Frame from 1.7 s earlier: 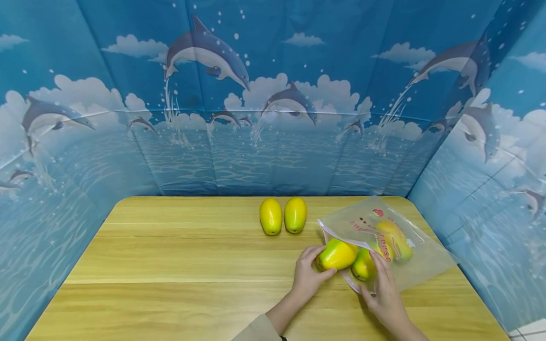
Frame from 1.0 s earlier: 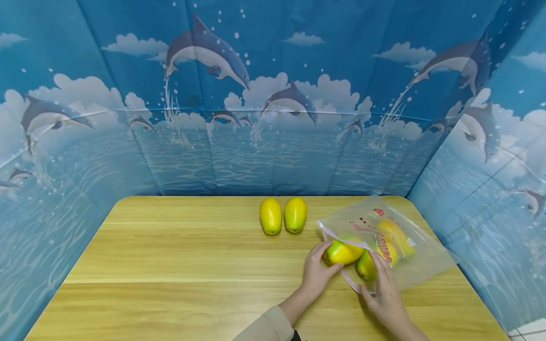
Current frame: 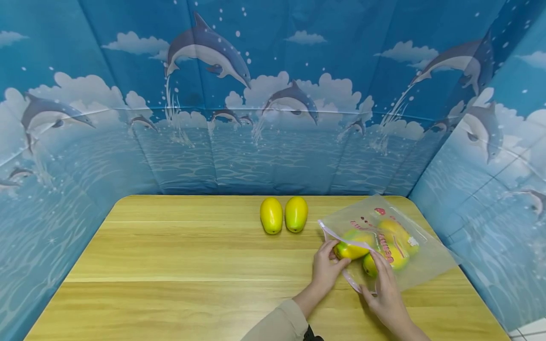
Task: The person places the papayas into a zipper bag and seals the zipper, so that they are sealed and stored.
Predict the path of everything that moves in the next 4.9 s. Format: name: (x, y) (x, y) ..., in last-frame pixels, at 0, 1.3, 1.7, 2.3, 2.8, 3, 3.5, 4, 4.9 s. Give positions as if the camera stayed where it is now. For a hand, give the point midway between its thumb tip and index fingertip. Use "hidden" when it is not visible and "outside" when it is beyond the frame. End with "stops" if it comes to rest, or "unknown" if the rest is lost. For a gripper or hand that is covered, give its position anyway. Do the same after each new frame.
yellow-green papaya: (271, 215) (271, 215) (271, 215) (271, 215) (271, 215) (271, 215) (271, 214) (270, 213) (305, 227)
left hand: (354, 249) (359, 247) (343, 246) (290, 219) (281, 221) (280, 219) (278, 220) (277, 219) (308, 236)

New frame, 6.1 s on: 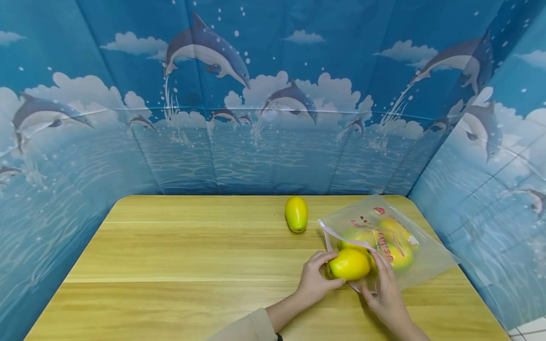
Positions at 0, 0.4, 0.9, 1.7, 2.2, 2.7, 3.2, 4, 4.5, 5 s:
yellow-green papaya: (350, 264) (353, 262) (360, 259) (371, 262) (376, 263) (380, 264) stops
left hand: (350, 267) (355, 262) (361, 260) (370, 262) (372, 264) (375, 265) (361, 256) (307, 221) (306, 220) (303, 218)

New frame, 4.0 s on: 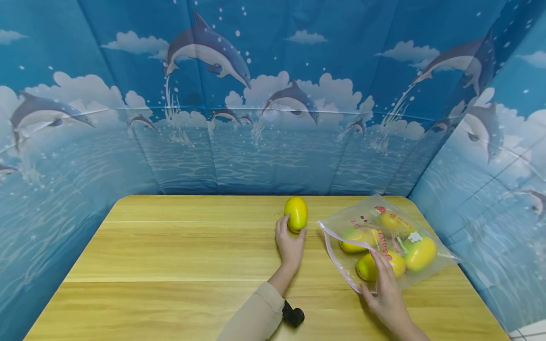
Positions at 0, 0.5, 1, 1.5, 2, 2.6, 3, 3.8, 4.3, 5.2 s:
yellow-green papaya: (296, 214) (297, 214) (296, 214) (296, 213) (302, 215) (322, 250) (336, 261) (348, 255) (351, 251) (356, 246)
left hand: (308, 221) (307, 220) (303, 218) (302, 218) (305, 222) (320, 256) (334, 264) (349, 255) (352, 252) (356, 248)

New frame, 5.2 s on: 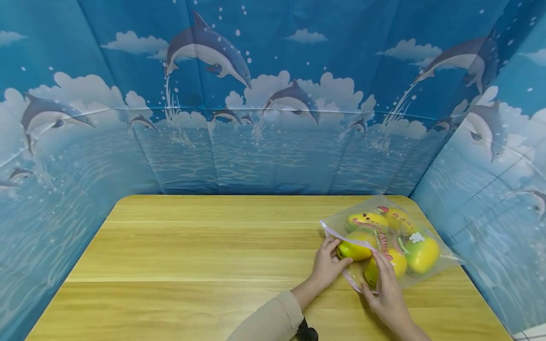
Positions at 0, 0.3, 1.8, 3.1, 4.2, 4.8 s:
left hand: (357, 249) (359, 248) (333, 232) stops
right hand: (376, 267) (376, 267) (375, 267) (375, 258) (338, 217) (333, 225)

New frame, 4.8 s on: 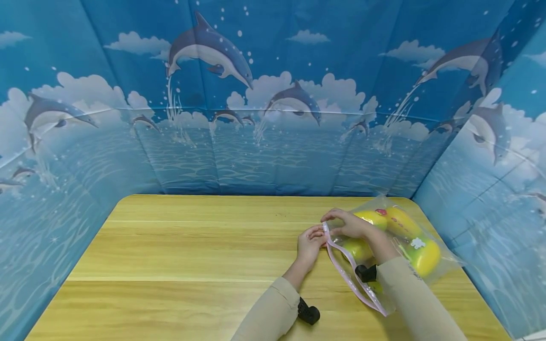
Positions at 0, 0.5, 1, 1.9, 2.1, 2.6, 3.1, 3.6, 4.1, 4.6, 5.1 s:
left hand: (336, 232) (335, 232) (336, 229) (335, 230) (338, 233) (344, 242) (348, 250) (352, 262) (357, 274) stops
right hand: (334, 226) (335, 225) (335, 224) (334, 224) (334, 220) (337, 217) stops

